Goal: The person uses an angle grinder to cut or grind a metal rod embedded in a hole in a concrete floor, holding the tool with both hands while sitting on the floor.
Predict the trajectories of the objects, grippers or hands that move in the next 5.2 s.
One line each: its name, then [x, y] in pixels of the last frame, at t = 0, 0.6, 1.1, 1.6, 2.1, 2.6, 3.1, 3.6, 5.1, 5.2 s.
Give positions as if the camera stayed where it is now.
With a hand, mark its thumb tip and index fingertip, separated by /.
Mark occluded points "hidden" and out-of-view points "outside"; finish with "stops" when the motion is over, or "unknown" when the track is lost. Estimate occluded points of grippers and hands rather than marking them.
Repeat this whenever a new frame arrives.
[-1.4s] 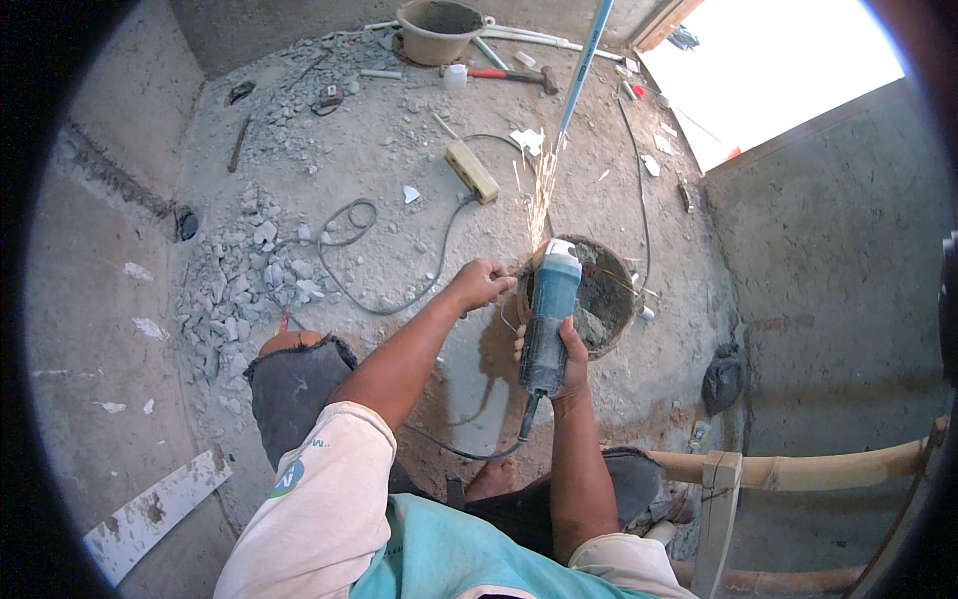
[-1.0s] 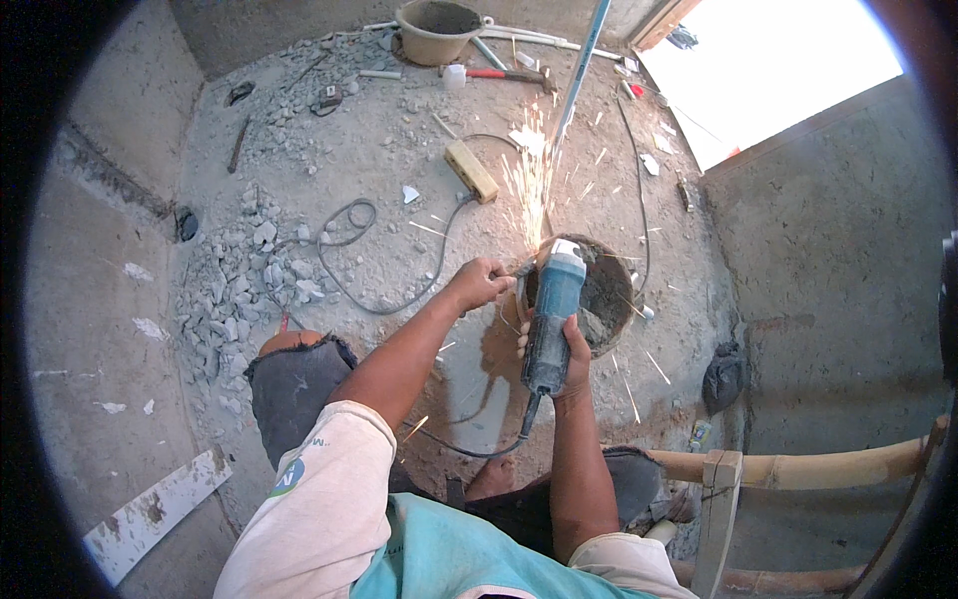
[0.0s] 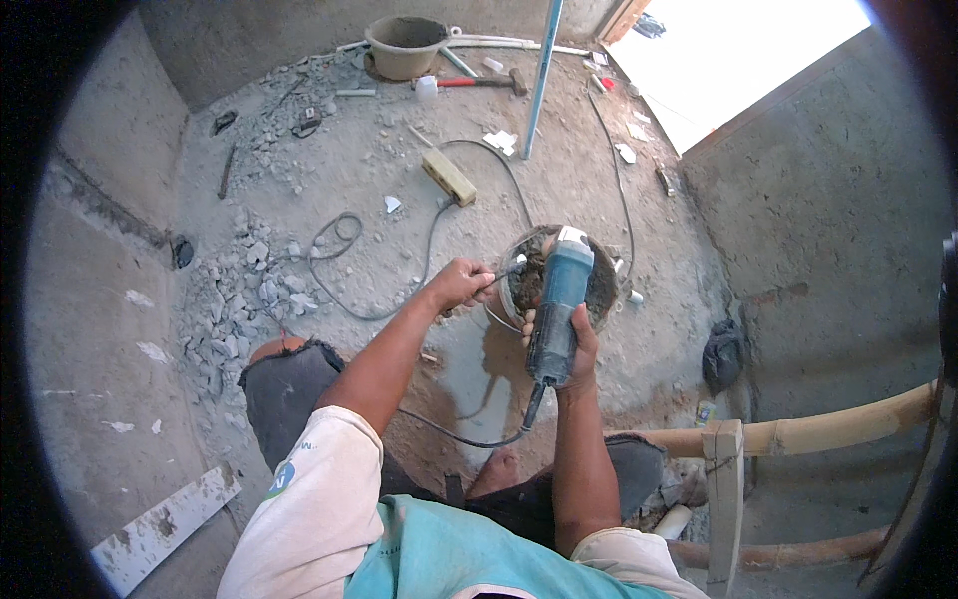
teal angle grinder: [560, 301] [553, 324] [541, 318] stops
right hand: [586, 306]/[539, 303] [580, 332]/[533, 321] [567, 328]/[521, 320] [556, 327]/[516, 322] stops

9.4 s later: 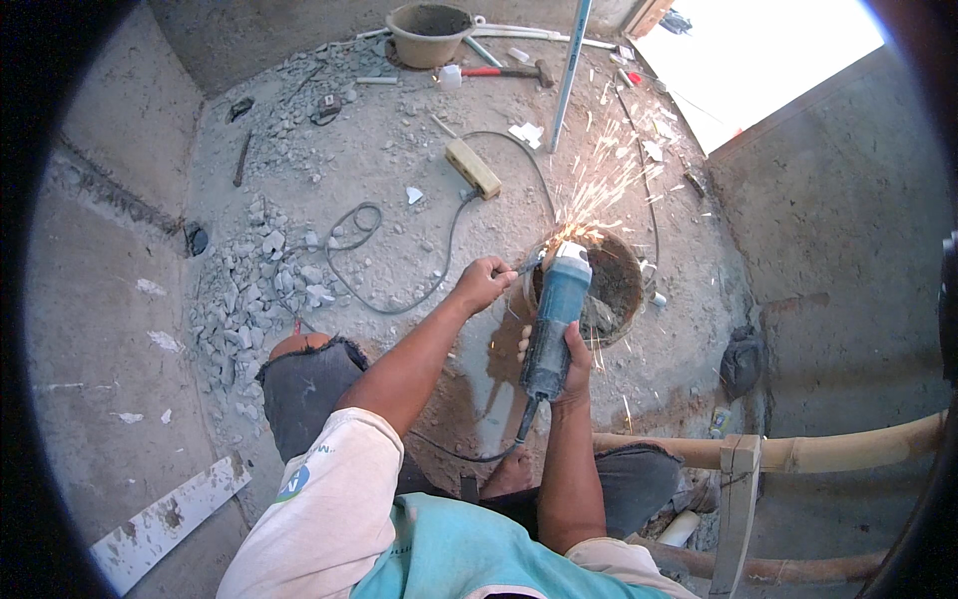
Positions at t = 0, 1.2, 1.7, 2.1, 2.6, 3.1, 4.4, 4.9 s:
teal angle grinder: [558, 314] [613, 306] [584, 318] [571, 321] [565, 319] stops
rebar chisel with shiny tip: [507, 277] [508, 238] [503, 288] [507, 279] stops
left hand: [513, 277]/[507, 280] [512, 221]/[525, 232] [516, 278]/[512, 282] stops
right hand: [578, 323]/[536, 317] [633, 347]/[576, 303] [611, 333]/[559, 316] [593, 330]/[548, 321] unknown

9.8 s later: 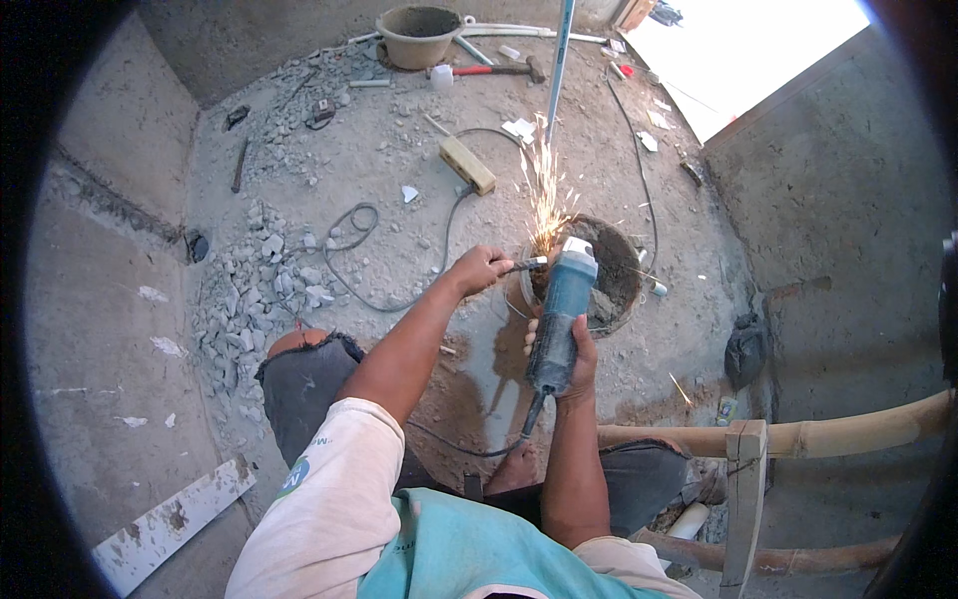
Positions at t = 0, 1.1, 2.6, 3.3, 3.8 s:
teal angle grinder: [563, 310] [566, 311] [560, 309] [553, 285] [562, 283]
rebar chisel with shiny tip: [500, 267] [502, 268] [499, 266] [394, 257] [383, 258]
left hand: [509, 266]/[506, 271] [509, 267]/[505, 269] [509, 265]/[503, 268] [412, 250]/[402, 254] [282, 180]/[274, 186]
right hand: [585, 317]/[542, 311] [589, 317]/[543, 311] [584, 315]/[539, 309] [580, 306]/[532, 279] [577, 303]/[543, 281]

